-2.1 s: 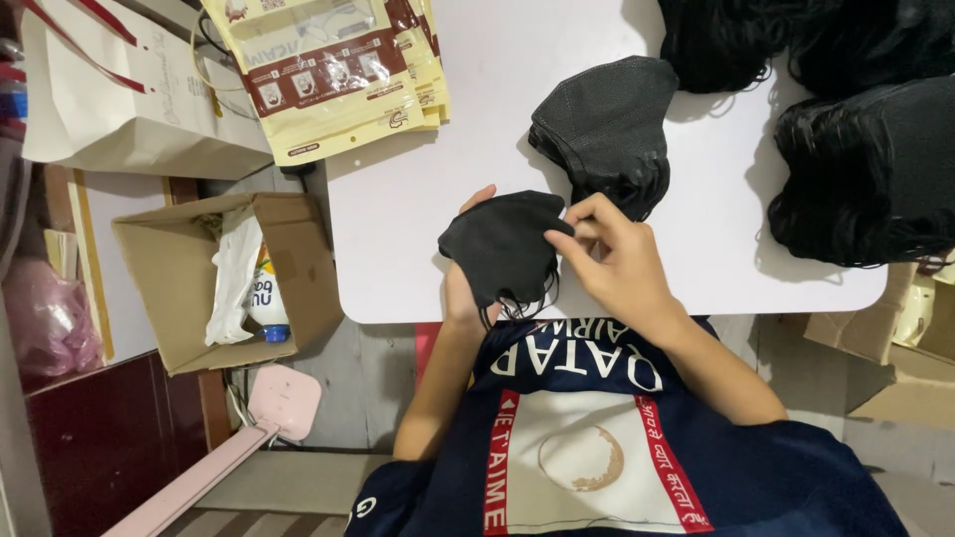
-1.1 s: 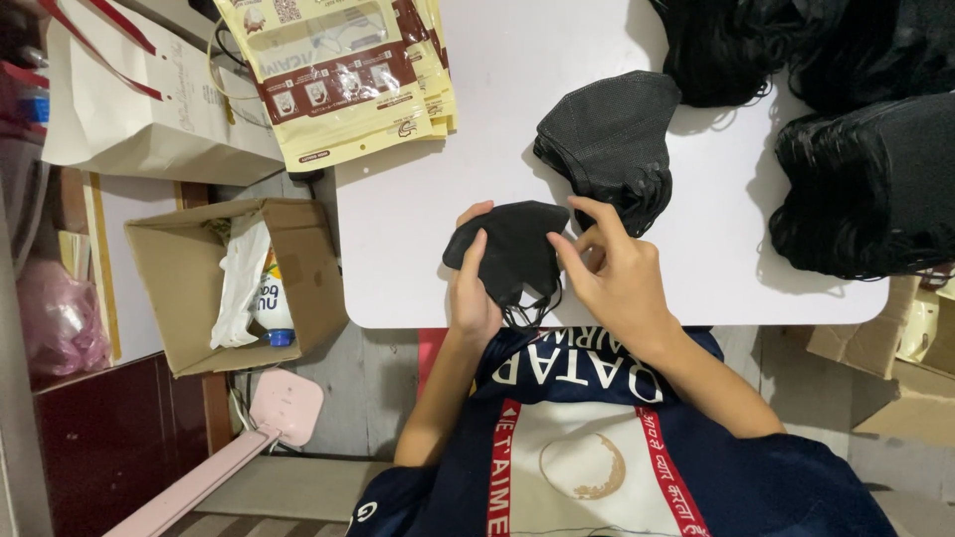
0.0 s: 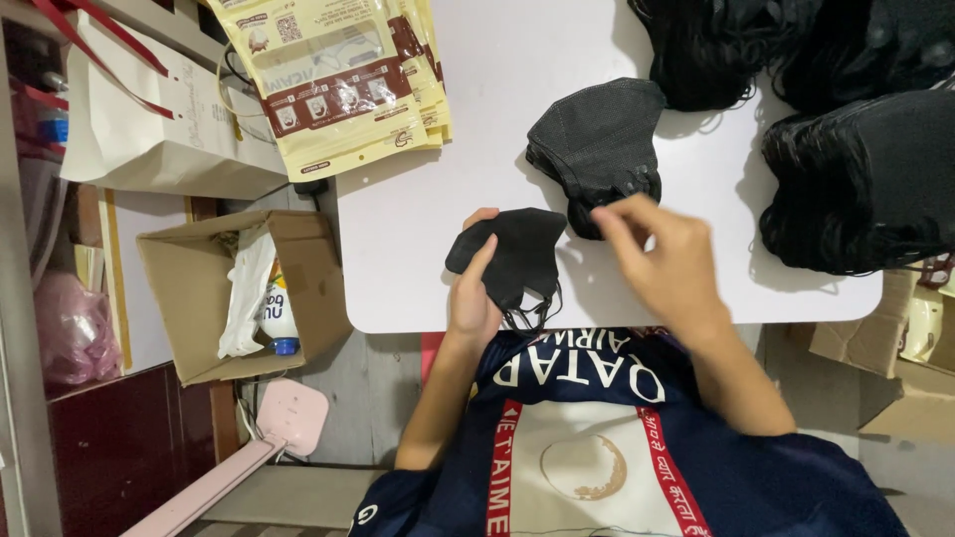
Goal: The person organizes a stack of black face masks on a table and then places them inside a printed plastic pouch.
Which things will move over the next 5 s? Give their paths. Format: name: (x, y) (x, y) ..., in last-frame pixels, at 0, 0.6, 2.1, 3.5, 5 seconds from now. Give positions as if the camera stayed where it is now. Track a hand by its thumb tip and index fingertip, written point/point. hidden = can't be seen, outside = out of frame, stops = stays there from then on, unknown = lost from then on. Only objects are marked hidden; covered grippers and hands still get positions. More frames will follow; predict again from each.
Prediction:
black face mask: (600, 142) (600, 142) (601, 130) (505, 258) hidden
left hand: (491, 238)/(494, 212) (486, 238)/(490, 202) (487, 239)/(493, 202) (425, 240)/(496, 206) (488, 257)/(483, 205)
right hand: (598, 210)/(599, 221) (625, 154)/(650, 104) (676, 123)/(673, 116) (551, 218)/(552, 217) (541, 242)/(566, 261)

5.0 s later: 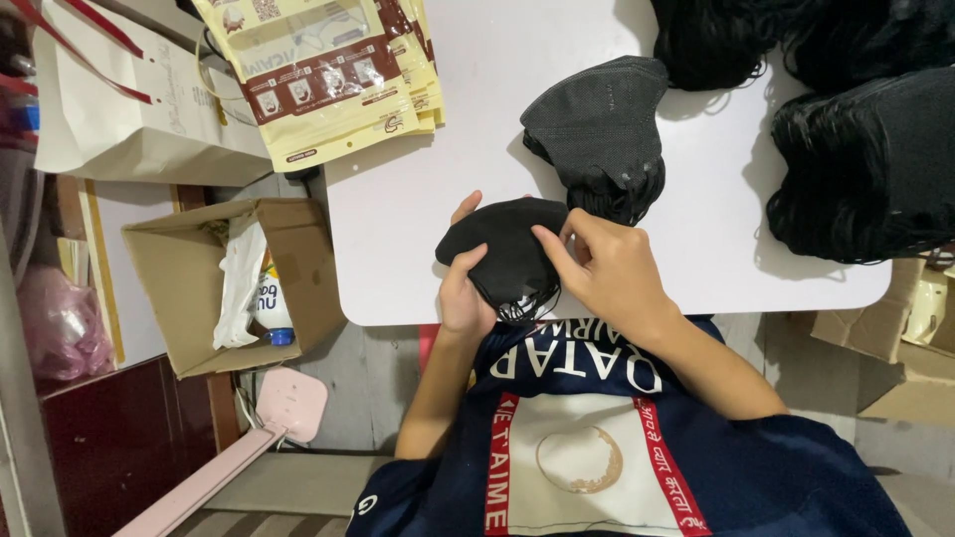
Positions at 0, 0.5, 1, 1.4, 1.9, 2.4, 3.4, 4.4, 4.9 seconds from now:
small stack of black face masks: (507, 251) (501, 245) (507, 83) (533, 6) (530, 16) (498, 35) (556, 250) (551, 215) (533, 186)
black face mask: (600, 122) (600, 122) (602, 121) (603, 102) (592, 114) (504, 78) hidden hidden hidden
black face mask: hidden hidden hidden hidden hidden hidden (603, 121) (623, 121) (602, 224)
left hand: (486, 248)/(480, 194) (470, 236)/(468, 191) (480, 69)/(487, 4) outside (499, 5)/outside (446, 16)/outside (532, 214)/(545, 197) (524, 148)/(552, 159) (491, 115)/(540, 132)
right hand: (540, 232)/(566, 251) (605, 164)/(617, 165) (626, 118)/(631, 53) (648, 108)/(659, 96) (635, 92)/(637, 67) (561, 45)/(580, 22) (629, 106)/(616, 58) (662, 83)/(662, 83) (634, 172)/(628, 180)

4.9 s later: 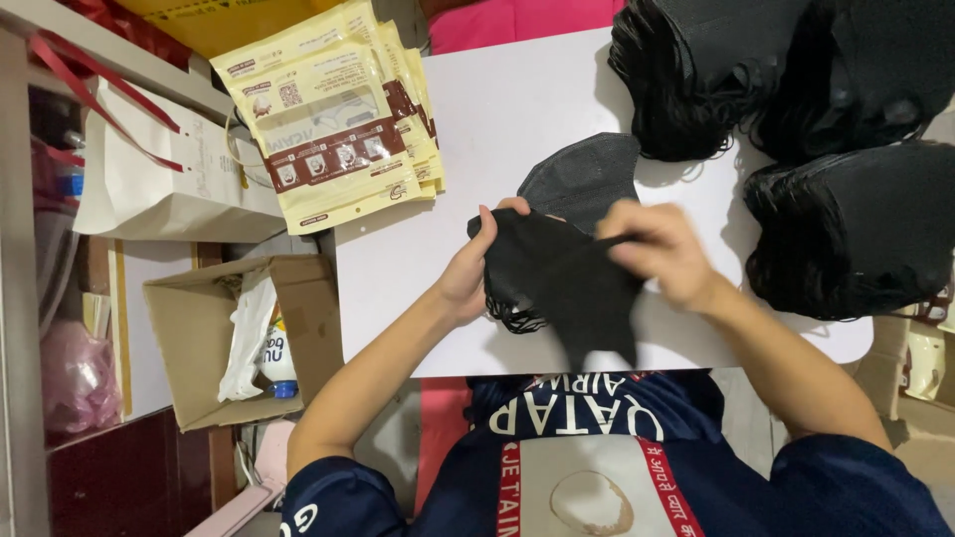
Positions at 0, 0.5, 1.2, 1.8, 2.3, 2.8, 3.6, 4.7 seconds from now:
small stack of black face masks: (519, 261) (520, 269) (520, 250) (522, 245) (521, 248) (525, 246) (530, 243) (519, 241)
black face mask: (585, 295) (526, 262) hidden hidden hidden hidden hidden hidden
black face mask: (582, 179) (582, 179) (582, 179) (582, 179) (582, 179) (582, 179) (579, 176) (607, 233)
left hand: (478, 199)/(524, 212) (449, 198)/(536, 211) (510, 218)/(518, 198) (507, 223)/(513, 186) (506, 229)/(518, 185) (510, 230)/(519, 181) stops
right hand: (609, 250)/(606, 255) (553, 221)/(552, 206) (567, 210)/(592, 226) (566, 207)/(598, 235) (569, 208)/(601, 243) (591, 181)/(598, 138) (601, 173)/(601, 145) (675, 204)/(704, 165)

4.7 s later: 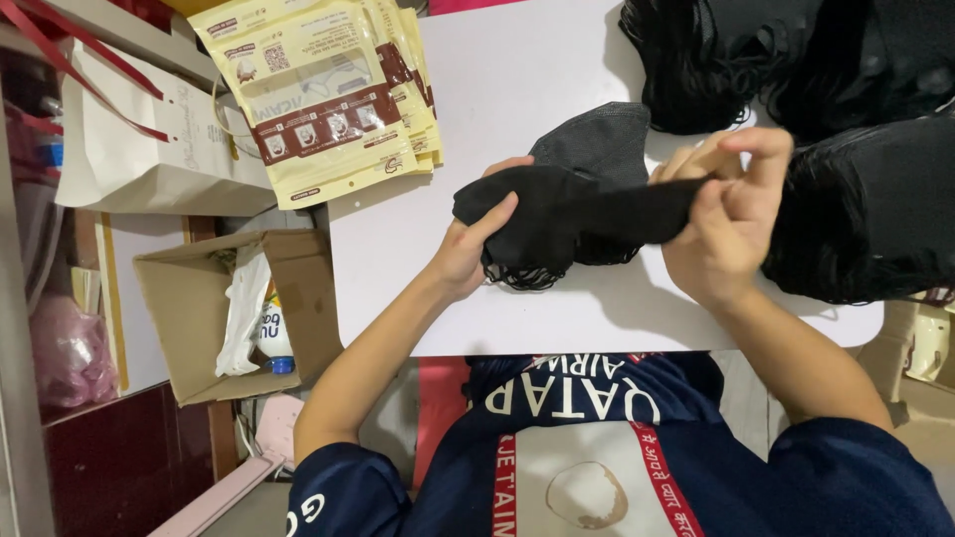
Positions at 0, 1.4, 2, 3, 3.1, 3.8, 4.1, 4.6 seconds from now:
black face mask: (627, 213) (543, 228) hidden hidden hidden hidden hidden hidden
left hand: (517, 200)/(531, 161) (512, 210)/(538, 173) (496, 197)/(510, 166) (491, 194)/(506, 150) (494, 195)/(509, 151) (500, 200)/(516, 156) (504, 202)/(522, 161) (507, 205)/(528, 166)
right hand: (696, 185)/(731, 143) (563, 186)/(579, 149) (565, 188)/(601, 223) (595, 164)/(593, 190) (604, 153)/(592, 166) (600, 174)/(612, 112) stops

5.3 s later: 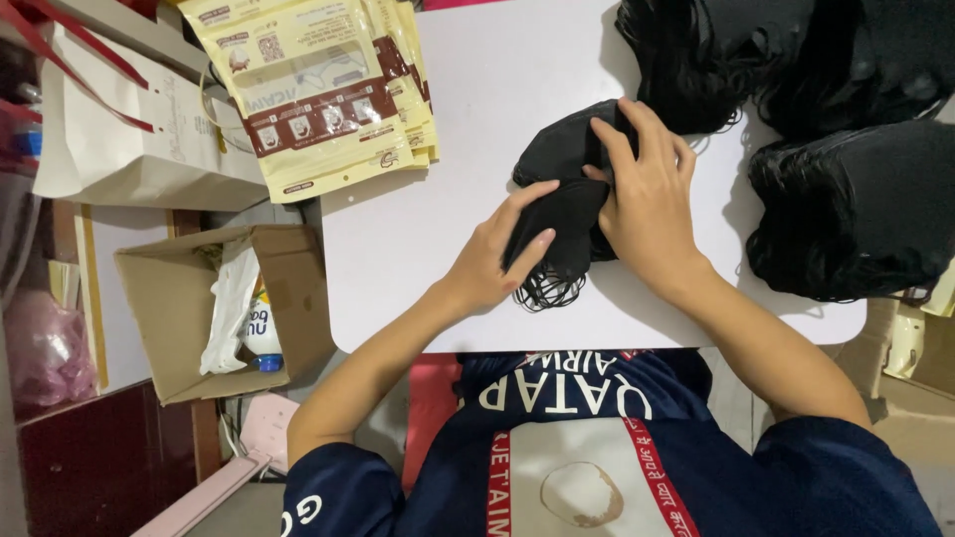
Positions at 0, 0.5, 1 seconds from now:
small stack of black face masks: (555, 233) (549, 223) (506, 194)
black face mask: (575, 148) (582, 150) (629, 195)
left hand: (545, 234)/(554, 188) (529, 215)/(545, 172) (492, 194)/(490, 138)
right hand: (589, 164)/(592, 124) (610, 156)/(611, 105) (696, 175)/(675, 173)

